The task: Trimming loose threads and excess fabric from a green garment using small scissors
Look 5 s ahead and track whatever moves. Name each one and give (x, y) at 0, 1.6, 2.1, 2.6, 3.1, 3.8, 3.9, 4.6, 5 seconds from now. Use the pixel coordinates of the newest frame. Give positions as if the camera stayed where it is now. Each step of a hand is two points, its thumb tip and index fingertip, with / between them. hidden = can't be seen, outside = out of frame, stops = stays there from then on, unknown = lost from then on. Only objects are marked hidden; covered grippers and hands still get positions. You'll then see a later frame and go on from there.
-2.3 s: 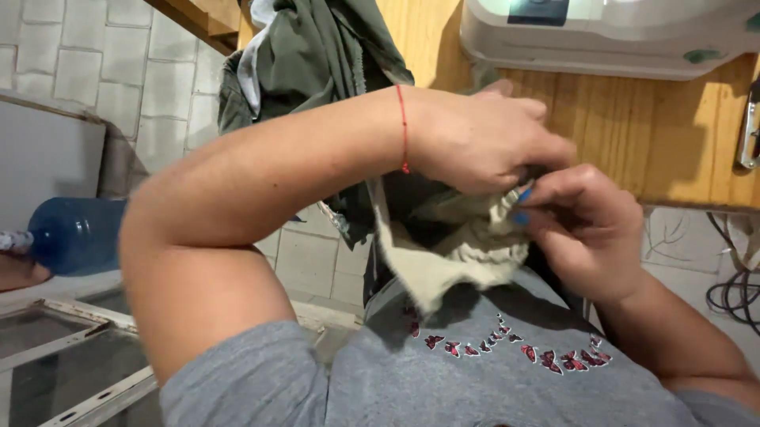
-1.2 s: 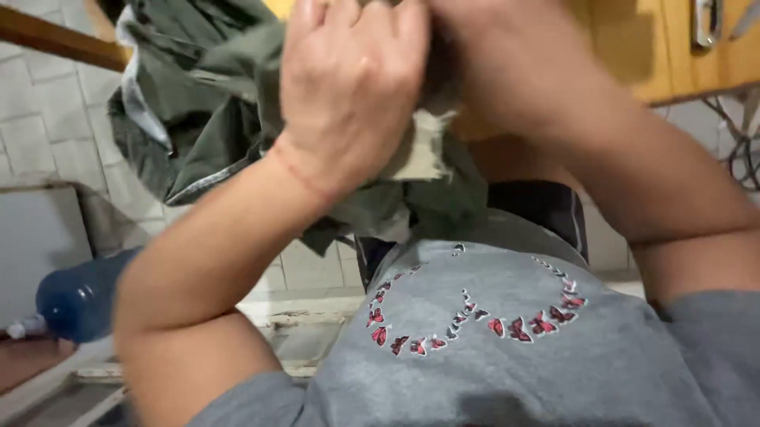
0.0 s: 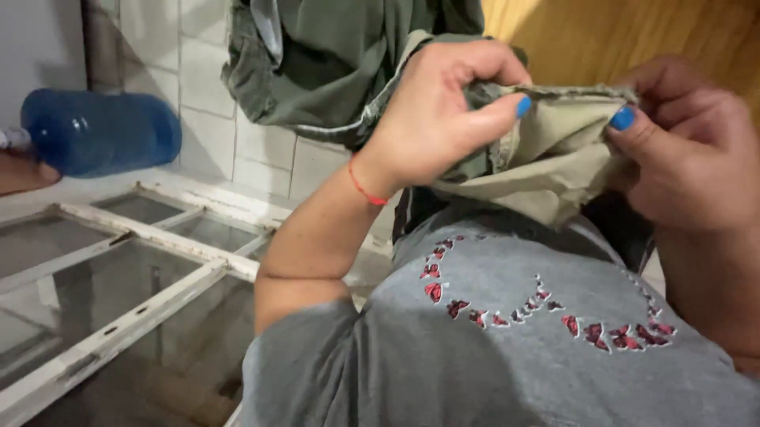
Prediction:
green garment with beige lining: (374, 77) outside (385, 68) (379, 72) (373, 73) stops
small metal scissors (thread snips): outside outside outside (708, 102) (586, 95) stops
left hand: (516, 105)/(520, 104) (526, 84)/(524, 86) (534, 109)/(551, 90) (526, 107)/(536, 95) (528, 96)/(534, 88) stops
right hand: (606, 118)/(610, 104) (742, 87)/(733, 54) unknown

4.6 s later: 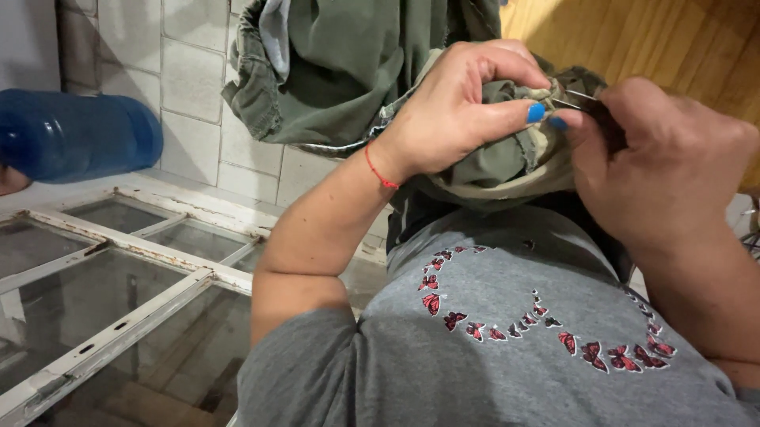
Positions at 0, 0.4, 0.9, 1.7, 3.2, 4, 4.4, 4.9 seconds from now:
small metal scissors (thread snips): (594, 108) (594, 106) (594, 105) (593, 105) (600, 94) (601, 93) (597, 96) (603, 91)
left hand: (541, 106)/(548, 98) (544, 105)/(548, 98) (543, 104)/(548, 97) (549, 97)/(550, 91) (546, 94)/(557, 87) (548, 92)/(560, 91) (542, 98)/(552, 88) (536, 92)/(552, 81)
right hand: (563, 108)/(608, 120) (564, 106)/(617, 126) (569, 110)/(620, 128) (563, 101)/(595, 113) (559, 92)/(609, 112) (555, 92)/(608, 117) (561, 103)/(595, 112) (565, 92)/(638, 130)

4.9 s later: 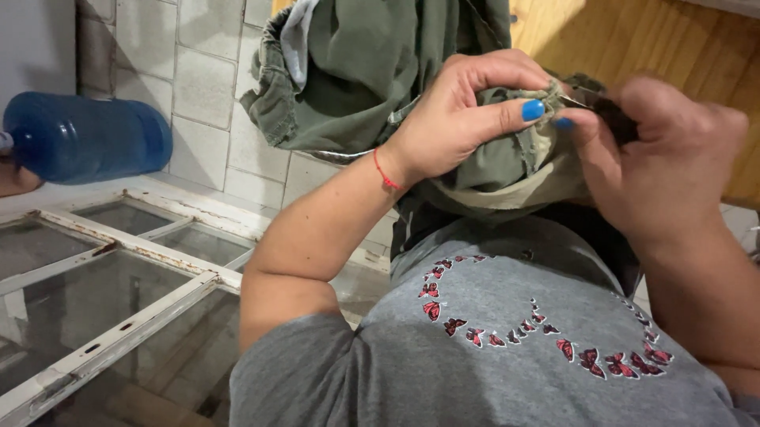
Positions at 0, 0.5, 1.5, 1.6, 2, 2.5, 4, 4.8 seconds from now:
left hand: (541, 109)/(557, 98) (547, 112)/(555, 103) (550, 111)/(553, 104) (549, 111)/(553, 104) (548, 110)/(554, 105) (551, 111)/(555, 103) (558, 122)/(568, 111) (558, 118)/(569, 111)
right hand: (569, 109)/(639, 147) (562, 109)/(642, 144) (567, 113)/(641, 140) (566, 112)/(639, 139) (563, 110)/(637, 142) (565, 110)/(638, 139) (576, 118)/(623, 136) (566, 115)/(623, 141)

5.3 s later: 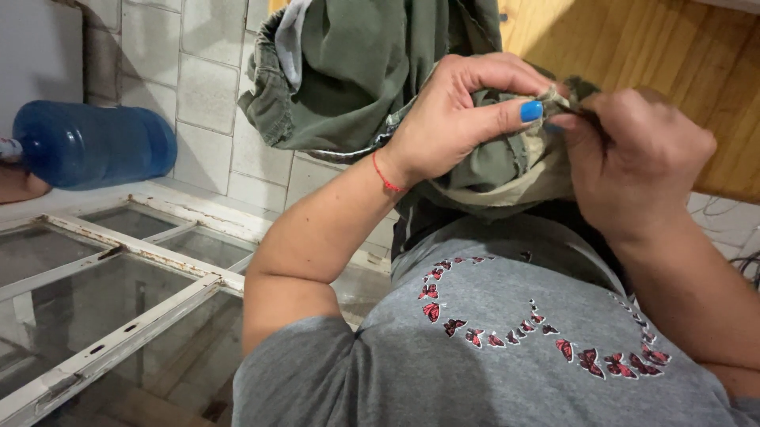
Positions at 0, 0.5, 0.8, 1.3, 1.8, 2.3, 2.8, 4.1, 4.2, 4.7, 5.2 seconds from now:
right hand: (559, 110)/(588, 114) (561, 111)/(611, 133) (562, 111)/(616, 132) (563, 111)/(617, 135) (565, 115)/(615, 137) (563, 107)/(615, 133) (552, 119)/(621, 142) (550, 117)/(619, 144) (552, 118)/(618, 146) (558, 120)/(627, 147) (558, 113)/(628, 146)

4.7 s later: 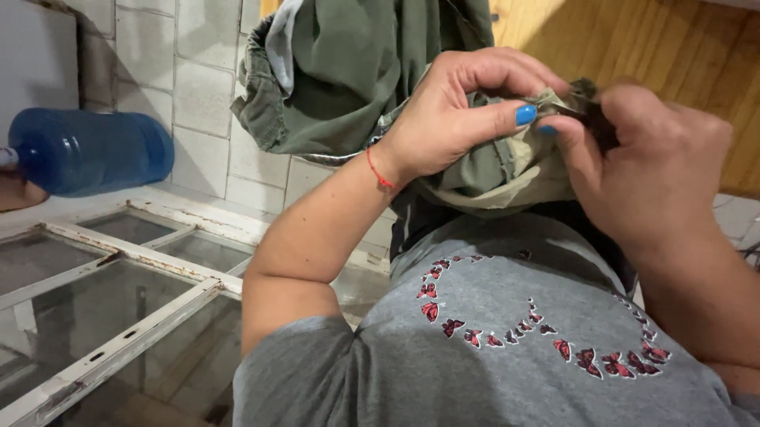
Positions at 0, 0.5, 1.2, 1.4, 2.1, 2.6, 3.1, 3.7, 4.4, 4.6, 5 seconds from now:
small metal scissors (thread snips): (591, 115) (590, 112) (581, 116) (593, 113) (595, 112) (592, 111) (588, 118) (625, 112) (627, 110) (746, 61) (680, 92)
left hand: (536, 113)/(548, 108) (543, 112)/(551, 109) (539, 109)/(551, 104) (538, 112)/(550, 105) (539, 111)/(552, 104) (540, 111)/(552, 107) (539, 115)/(554, 107) (545, 114)/(553, 111) (543, 114)/(554, 104) (539, 116)/(548, 109) (542, 115)/(564, 101)
right hand: (549, 119)/(619, 145) (549, 112)/(620, 143) (546, 113)/(597, 123) (549, 116)/(616, 137) (545, 116)/(619, 141) (549, 111)/(619, 139) (551, 117)/(604, 135) (558, 107)/(588, 81) (590, 90)/(583, 93) (694, 59)/(689, 39) (627, 94)/(613, 70)

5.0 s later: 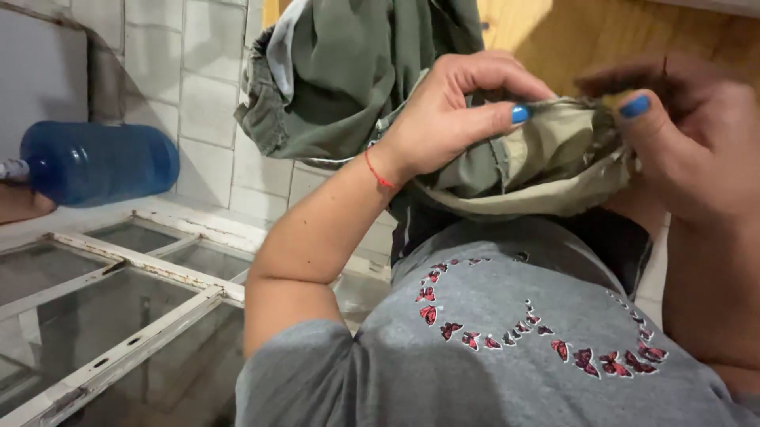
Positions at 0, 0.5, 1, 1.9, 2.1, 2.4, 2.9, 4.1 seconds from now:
green garment with beige lining: (382, 93) (384, 87) (449, 150) (383, 53) (382, 57) (388, 45) (460, 171) (487, 142)
small metal scissors (thread snips): (665, 90) (687, 91) (667, 108) (570, 156) (561, 160) (561, 185) (573, 207) (659, 44)
left hand: (531, 113)/(552, 100) (544, 116)/(547, 121) (539, 109)/(540, 119) (535, 119)/(528, 126) (531, 116)/(531, 123) (546, 116)/(544, 111) (546, 114)/(548, 111) outside/(566, 25)
right hand: (615, 93)/(601, 70) (621, 99)/(626, 91) (622, 96)/(617, 89) (575, 144)/(558, 141) (546, 144)/(564, 138) (565, 139)/(562, 143) (570, 157)/(573, 155) (559, 42)/outside

